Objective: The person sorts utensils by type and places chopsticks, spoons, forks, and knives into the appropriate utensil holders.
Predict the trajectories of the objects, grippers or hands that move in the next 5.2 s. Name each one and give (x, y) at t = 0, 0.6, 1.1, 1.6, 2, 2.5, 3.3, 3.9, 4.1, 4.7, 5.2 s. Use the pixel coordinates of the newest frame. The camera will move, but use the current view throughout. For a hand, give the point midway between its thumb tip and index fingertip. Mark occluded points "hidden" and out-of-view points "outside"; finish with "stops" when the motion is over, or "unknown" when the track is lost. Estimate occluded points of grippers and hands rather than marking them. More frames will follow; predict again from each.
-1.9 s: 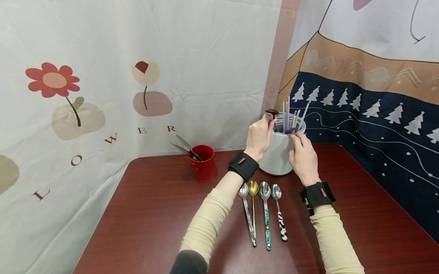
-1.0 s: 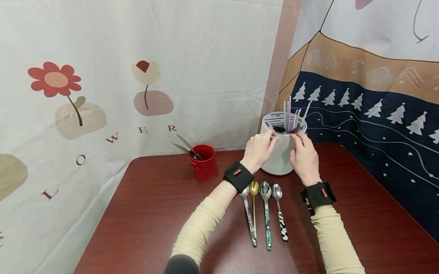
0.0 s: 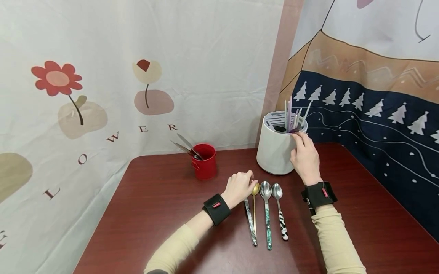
silver spoon with gray marbled handle: (249, 215) (249, 214) (246, 213) (244, 199) (255, 176) (265, 147) (270, 119) (274, 123) (274, 122) stops
left hand: (256, 182) (247, 202) (248, 204) (247, 192) (254, 169) (267, 142) (276, 120) (280, 125) (280, 125) (275, 142) (264, 177)

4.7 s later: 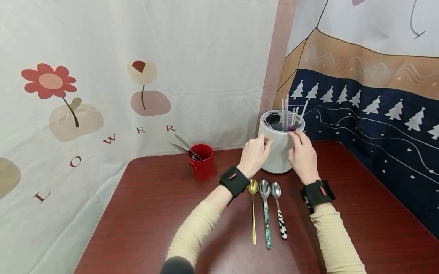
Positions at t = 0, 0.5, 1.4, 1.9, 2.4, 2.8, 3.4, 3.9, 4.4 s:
gold spoon: (253, 210) (253, 210) (254, 213) (253, 211) (253, 204) (256, 193) (263, 151) (267, 124) (266, 112)
left hand: (272, 141) (262, 176) (254, 206) (255, 205) (255, 199) (255, 187) (266, 153) (271, 123) (273, 117)

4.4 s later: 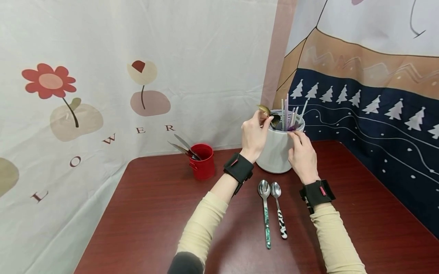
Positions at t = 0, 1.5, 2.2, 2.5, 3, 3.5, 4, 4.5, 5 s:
gold spoon: (265, 112) (269, 124) stops
silver spoon with green handle: (266, 214) (266, 214) (266, 214) (266, 214) (266, 214) (267, 217) (267, 218) (266, 212) (268, 197)
left hand: (272, 117) (274, 137) (273, 170) (271, 188) (268, 202) (268, 206) (268, 205) (271, 202) (270, 187)

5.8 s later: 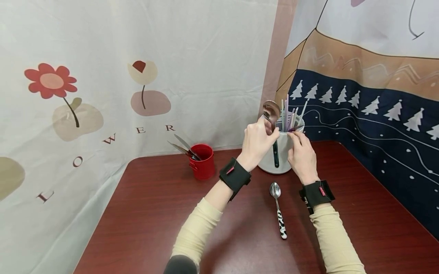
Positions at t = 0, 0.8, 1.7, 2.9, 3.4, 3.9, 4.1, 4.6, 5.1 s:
silver spoon with green handle: (274, 139) (267, 110) (273, 113) (290, 128) stops
left hand: (275, 129) (269, 106) (276, 118) (277, 145) (278, 170) (281, 190) (281, 197) (280, 203) (280, 206)

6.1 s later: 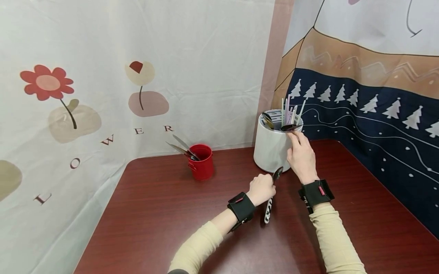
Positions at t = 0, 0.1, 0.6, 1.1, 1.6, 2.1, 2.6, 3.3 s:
silver spoon with cow-print handle: (270, 199) (270, 195) (268, 165) (270, 136) (272, 121) stops
left hand: (273, 188) (273, 183) (271, 155) (273, 130) (274, 120) (279, 120) (278, 123) (277, 124)

